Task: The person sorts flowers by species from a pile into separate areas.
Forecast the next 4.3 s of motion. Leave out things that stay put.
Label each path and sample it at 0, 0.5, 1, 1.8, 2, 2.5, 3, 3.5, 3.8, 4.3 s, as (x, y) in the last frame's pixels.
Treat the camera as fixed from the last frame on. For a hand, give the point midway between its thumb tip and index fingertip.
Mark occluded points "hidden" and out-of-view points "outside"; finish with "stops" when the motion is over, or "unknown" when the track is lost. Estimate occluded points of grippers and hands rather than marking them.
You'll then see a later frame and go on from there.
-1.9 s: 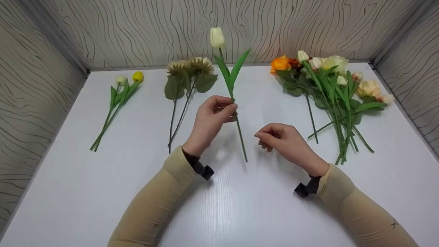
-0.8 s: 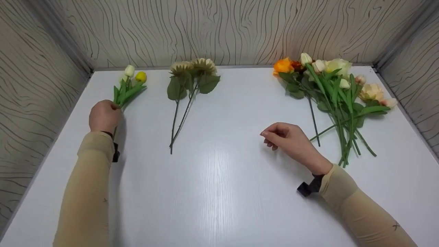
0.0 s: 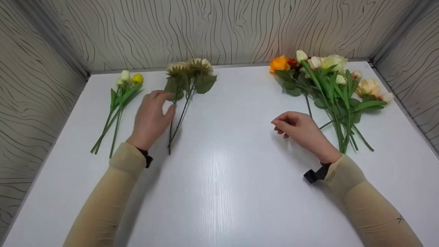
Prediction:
white tulip: (344, 116) (344, 116) (347, 115) (354, 114) (365, 109) (372, 97) (288, 100) (279, 103) (277, 104) (260, 97)
left hand: (180, 107) (254, 130) (291, 148) (289, 149) (288, 149) (283, 142) (280, 137) (278, 139) (277, 138) (254, 129)
right hand: (279, 129) (341, 106) (353, 120) (360, 123) (368, 117) (373, 103) (293, 111) (282, 115) stops

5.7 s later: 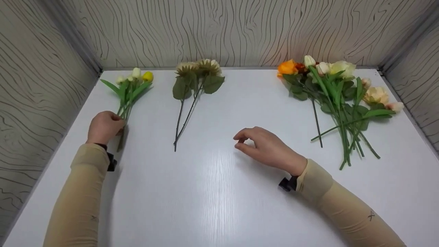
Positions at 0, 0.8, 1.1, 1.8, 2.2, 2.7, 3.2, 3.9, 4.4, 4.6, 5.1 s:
cream tulip with pink blush: (340, 113) (340, 113) (340, 113) (340, 114) (343, 112) (343, 103) (275, 95) (258, 97) (229, 86) (183, 82) (124, 104)
left hand: (129, 128) (210, 115) (265, 134) (294, 145) (284, 139) (280, 134) (274, 118) (267, 111) (233, 101) (190, 95) (131, 110)
right hand: (241, 150) (335, 117) (349, 130) (346, 137) (354, 129) (348, 120) (283, 131) (272, 146) (274, 140) (275, 139) (249, 148)

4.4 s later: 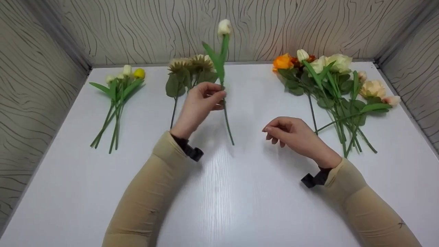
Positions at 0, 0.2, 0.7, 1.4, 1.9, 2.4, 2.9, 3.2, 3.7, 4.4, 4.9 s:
cream tulip with pink blush: (222, 84) (175, 80) (114, 104) stops
white tulip: (327, 98) (327, 98) (327, 98) (327, 98) (327, 98) (330, 101) (326, 102) (321, 99) (294, 90) (257, 102) (260, 98)
left hand: (227, 98) (183, 93) (123, 110) (120, 111) (184, 102) (273, 132) (283, 139) (280, 138) (271, 124) (267, 120) (266, 117)
right hand: (270, 138) (271, 136) (245, 146) (245, 148) (302, 118) (338, 117) (332, 122) (329, 120) (302, 121) (269, 142) (266, 142)

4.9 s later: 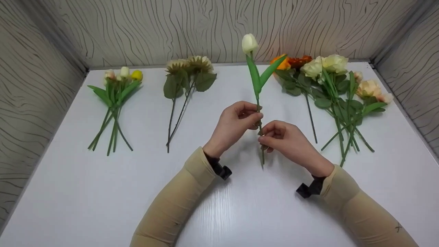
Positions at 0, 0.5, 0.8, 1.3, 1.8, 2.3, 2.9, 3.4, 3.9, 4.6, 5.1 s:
white tulip: (258, 99) (161, 83) (113, 101) (112, 109) stops
pale pink tulip: (356, 118) (356, 118) (356, 118) (356, 118) (356, 118) (356, 118) (357, 117) (355, 116) (365, 110) (300, 88) (294, 90)
left hand: (264, 117) (171, 99) (120, 108) (116, 117) (149, 99) (249, 120) (305, 146) (301, 148) (295, 142) (285, 130) (284, 129)
right hand: (264, 143) (268, 138) (266, 139) (266, 140) (280, 129) (352, 109) (366, 123) (361, 125) (369, 113) (299, 102) (295, 104)

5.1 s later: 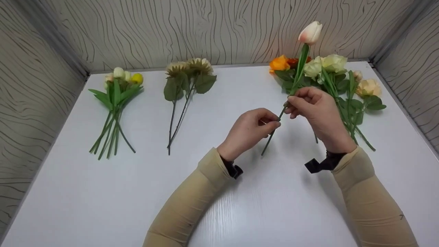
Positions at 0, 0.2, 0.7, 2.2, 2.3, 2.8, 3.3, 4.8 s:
pale pink tulip: (293, 91) (291, 91) (217, 80) (115, 112) (115, 113) (118, 106) stops
pink tulip: (349, 109) (349, 109) (349, 109) (349, 109) (349, 109) (349, 109) (349, 109) (347, 100)
left hand: (285, 129) (283, 129) (211, 113) (114, 127) (114, 127) (161, 108) (261, 127) (284, 133)
right hand: (294, 105) (293, 104) (282, 109) (265, 123) (265, 123) (276, 119) (334, 105) (346, 113)

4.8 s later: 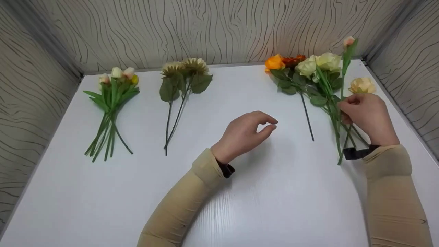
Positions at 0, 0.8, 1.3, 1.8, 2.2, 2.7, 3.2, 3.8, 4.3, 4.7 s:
pink tulip: (342, 97) (244, 89) (233, 91) (134, 91) (113, 107) (115, 110) stops
left hand: (280, 131) (256, 102) (241, 102) (146, 98) (124, 110) (123, 114) (120, 100) (242, 122) (300, 141) (297, 144)
right hand: (341, 111) (259, 133) (258, 132) (257, 131) (257, 132) (257, 132) (263, 129) (322, 111) (343, 118) (344, 122)

